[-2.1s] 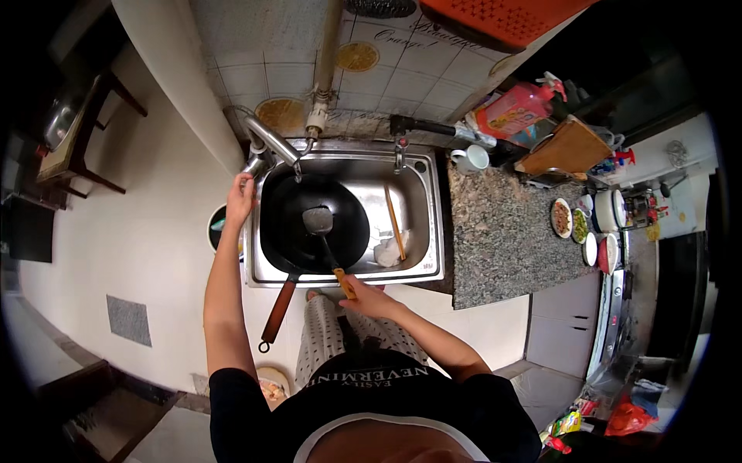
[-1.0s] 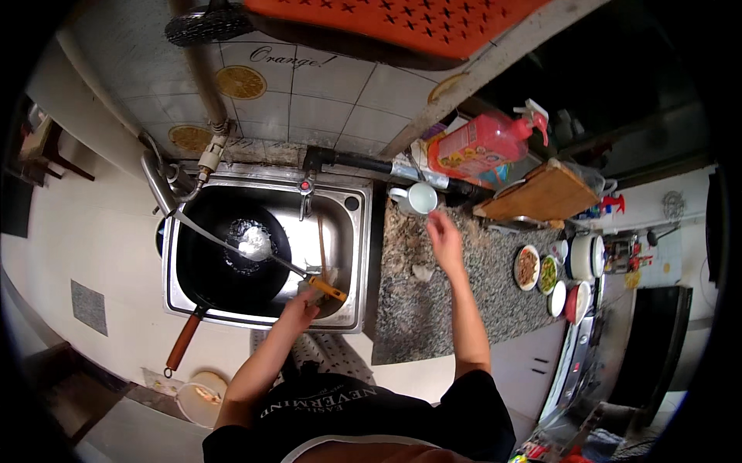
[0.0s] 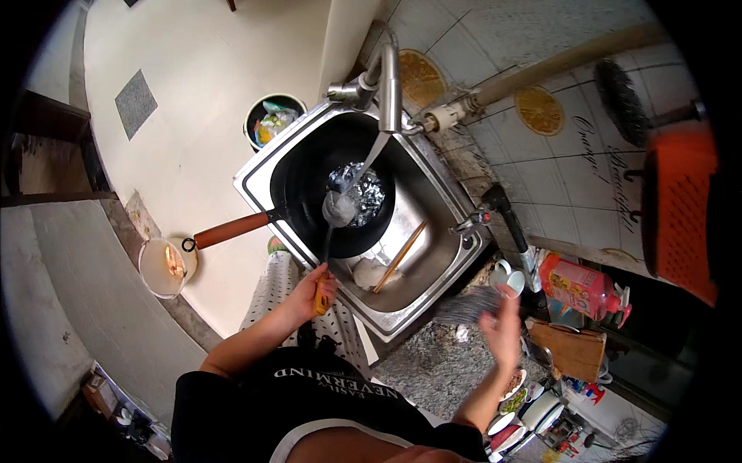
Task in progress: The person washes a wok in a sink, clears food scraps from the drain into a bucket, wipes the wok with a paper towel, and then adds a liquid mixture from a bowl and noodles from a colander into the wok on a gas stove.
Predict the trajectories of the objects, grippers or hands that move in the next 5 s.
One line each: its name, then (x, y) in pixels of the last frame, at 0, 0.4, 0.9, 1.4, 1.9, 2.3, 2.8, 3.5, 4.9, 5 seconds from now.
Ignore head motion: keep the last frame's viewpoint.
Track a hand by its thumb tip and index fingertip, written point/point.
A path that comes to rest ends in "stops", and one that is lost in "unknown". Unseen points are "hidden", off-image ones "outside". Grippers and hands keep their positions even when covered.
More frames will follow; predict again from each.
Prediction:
metal spatula with yellow handle: (328, 245) (322, 246) (324, 243) (322, 240) (323, 240) (324, 242) (322, 242) (318, 240) (295, 254) (295, 256)
steel wool scrubber: (473, 306) (339, 203) (347, 211) (343, 205) (344, 201) (355, 219) (344, 206) (337, 208) (318, 194) (305, 206)
left hand: (324, 261)/(327, 276) (319, 261)/(320, 270) (327, 267)/(327, 278) (324, 266)/(325, 277) (324, 264)/(325, 275) (323, 264)/(327, 275) (320, 261)/(322, 272) (317, 260)/(320, 271) (268, 302)/(260, 294) (269, 303)/(261, 295)
right hand: (488, 313)/(498, 287) (343, 214)/(344, 203) (354, 221)/(352, 216) (349, 213)/(344, 207) (352, 205)/(345, 200) (371, 215)/(361, 211) (349, 214)/(347, 206) (345, 217)/(335, 206) (311, 207)/(316, 206) (304, 214)/(308, 212)

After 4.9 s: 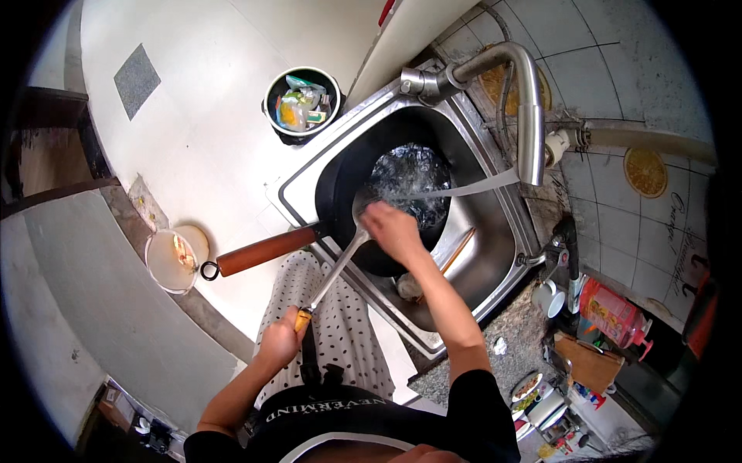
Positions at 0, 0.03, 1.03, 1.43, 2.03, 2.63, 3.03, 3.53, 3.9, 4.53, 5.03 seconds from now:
metal spatula with yellow handle: (336, 270) (336, 272) (341, 269) (354, 281) (346, 270) (344, 274) (337, 262) (345, 252) (346, 260) (336, 238) (329, 210)
steel wool scrubber: (368, 201) (351, 216) (379, 199) (404, 206) (402, 227) (411, 192) (406, 220) (358, 243) (374, 232) (413, 218) (416, 186)
left hand: (306, 325)/(296, 317) (306, 326)/(296, 318) (292, 316)/(285, 305) (296, 327)/(293, 315) (294, 320)/(287, 310) (297, 323)/(288, 314) (293, 310)/(284, 302) (318, 294)/(306, 284) (312, 304)/(301, 293) (286, 293)/(272, 283) (276, 283)/(257, 275)
right hand: (359, 218)/(364, 216) (350, 226)/(355, 223) (371, 203)/(376, 201) (403, 206)/(407, 204) (405, 243)/(401, 220) (401, 194)/(411, 190) (406, 232)/(407, 211) (355, 247)/(364, 242) (372, 225)/(380, 215) (402, 237)/(405, 218) (416, 198)/(416, 181)

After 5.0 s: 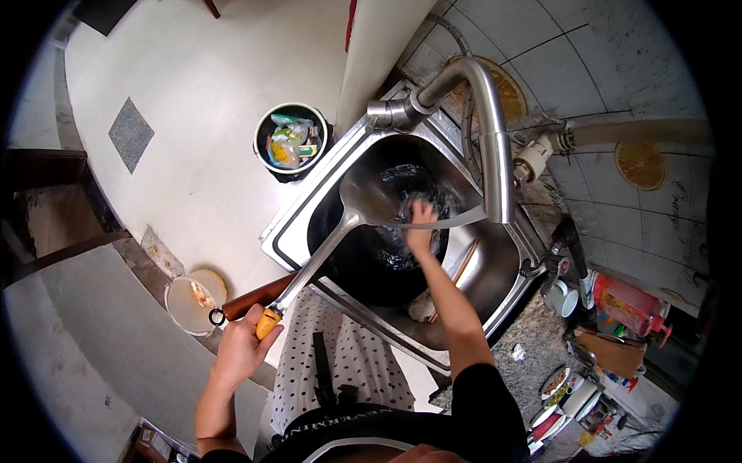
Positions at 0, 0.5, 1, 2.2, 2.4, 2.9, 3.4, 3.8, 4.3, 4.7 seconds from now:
metal spatula with yellow handle: (321, 255) (322, 260) (330, 264) (312, 217) (313, 213) (322, 219) (324, 217) (322, 219) stops
steel wool scrubber: (413, 208) (419, 234) (424, 258) (390, 271) (348, 225) (367, 206) (390, 202) (370, 252) (361, 271) (412, 287)
left hand: (281, 328)/(263, 322) (282, 333)/(265, 330) (291, 338)/(276, 333) (250, 283)/(245, 271) (256, 284)/(254, 266) (261, 285)/(258, 268) (264, 286)/(261, 271) (264, 290)/(261, 275) (270, 290)/(265, 275) (272, 291)/(268, 275)
right hand: (414, 219)/(411, 203) (400, 245)/(403, 230) (434, 263)/(426, 258) (396, 283)/(387, 271) (352, 234)/(348, 221) (370, 219)/(365, 206) (391, 205)/(389, 191) (366, 267)/(366, 248) (365, 285)/(356, 268) (417, 299)/(409, 287)

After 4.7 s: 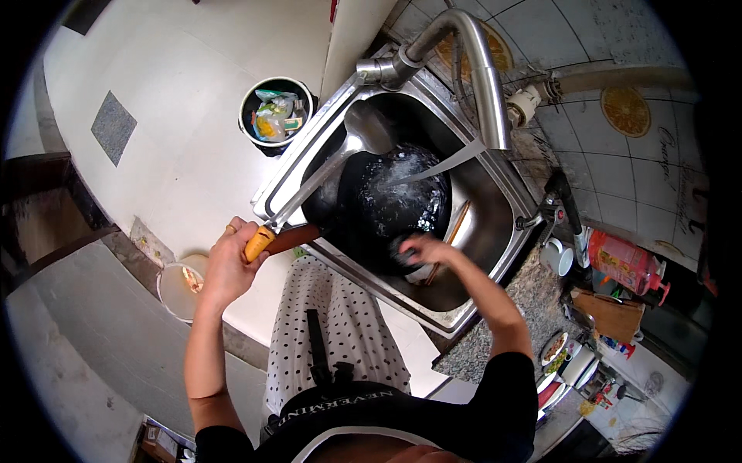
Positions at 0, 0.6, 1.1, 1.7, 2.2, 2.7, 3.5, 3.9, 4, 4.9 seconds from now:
metal spatula with yellow handle: (314, 182) (318, 182) (319, 185) (320, 188) (321, 188) (323, 187) (324, 190) (324, 184) (325, 195) (365, 237)
steel wool scrubber: (405, 250) (394, 218) (365, 212) (362, 179) (369, 167) (445, 214) (370, 176) (368, 236) (375, 252) (463, 260)
left hand: (264, 257)/(258, 240) (265, 259)/(260, 242) (265, 259)/(261, 244) (264, 261)/(259, 246) (266, 257)/(262, 243) (265, 258)/(259, 245) (266, 258)/(264, 242) (264, 256)/(261, 244) (266, 257)/(265, 248) (353, 247)/(365, 254)
right hand: (411, 261)/(402, 250) (399, 225)/(391, 217) (369, 224)/(362, 217) (375, 190)/(371, 180) (358, 173)/(363, 159) (436, 231)/(431, 226) (378, 182)/(375, 171) (369, 245)/(367, 231) (380, 258)/(376, 245) (463, 263)/(466, 252)

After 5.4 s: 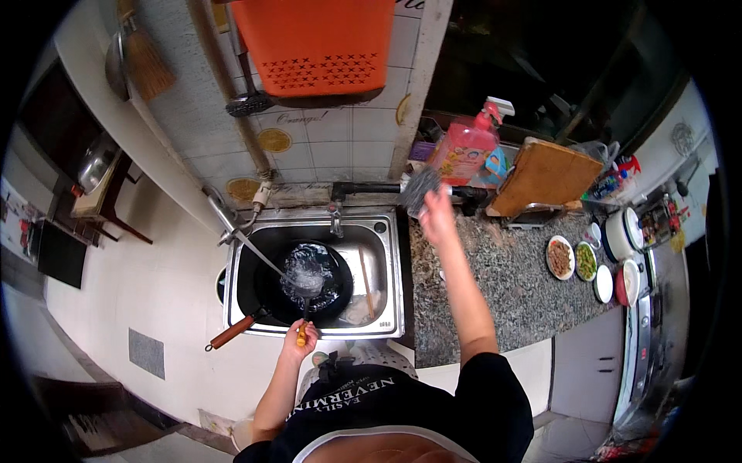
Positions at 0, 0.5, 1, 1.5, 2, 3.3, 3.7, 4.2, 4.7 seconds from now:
black wok with wooden handle: (304, 282) (304, 282) (304, 282) (304, 282) (304, 282) (320, 289) (340, 300) (307, 313) (455, 396)
metal spatula with yellow handle: (305, 309) (306, 303) (319, 296) (344, 284) (344, 301) (406, 320) (413, 330) (409, 367) (524, 395)
steel faucet lever handle: (225, 238) (225, 238) (225, 238) (229, 233) (231, 217) (231, 217) (231, 217) hidden hidden
left hand: (303, 318)/(310, 322) (306, 315)/(316, 320) (312, 305)/(315, 314) (234, 247)/(240, 250) (258, 288)/(253, 287) (275, 319)/(275, 322) (295, 366)/(292, 369) (287, 406)/(279, 398) (378, 457)/(391, 449)
right hand: (427, 195)/(432, 183) (431, 165)/(436, 158) (328, 304)/(321, 314) (354, 310)/(363, 313) (348, 337)/(352, 338) (411, 370)/(411, 368) (423, 379)/(422, 376) (420, 412)/(421, 404) (510, 448)/(511, 439)

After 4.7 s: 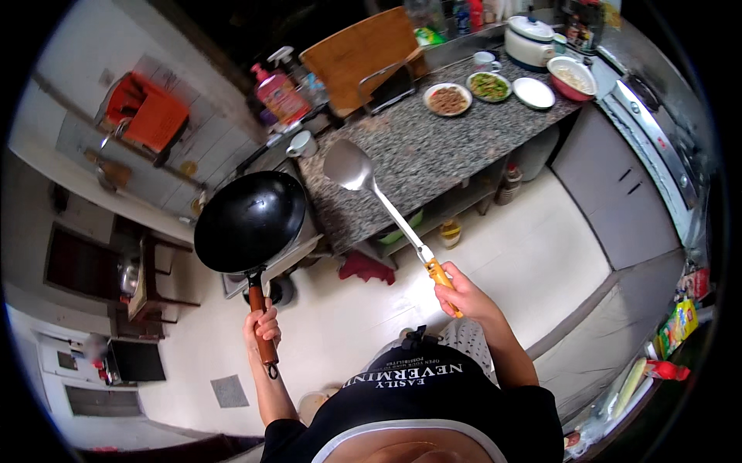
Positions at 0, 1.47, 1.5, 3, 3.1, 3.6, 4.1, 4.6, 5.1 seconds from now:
black wok with wooden handle: (249, 222) (654, 71) (653, 70) (642, 66) stops
metal spatula with yellow handle: (394, 215) (673, 107) (672, 104) (660, 89) stops
left hand: (259, 311)/(269, 303) (641, 92)/(643, 95) (641, 90)/(643, 93) (605, 110)/(608, 116) (593, 121)/(594, 126) (566, 146)/(567, 150) (563, 148)/(564, 153) (558, 142)/(560, 144) (593, 75)/(594, 71)
right hand: (436, 290)/(435, 278) (683, 141)/(686, 137) (683, 137)/(686, 133) (634, 120)/(637, 128) (636, 126)/(638, 134) (636, 125)/(638, 125) (636, 139)/(635, 136) (632, 119)/(632, 120) (633, 119)/(634, 122)

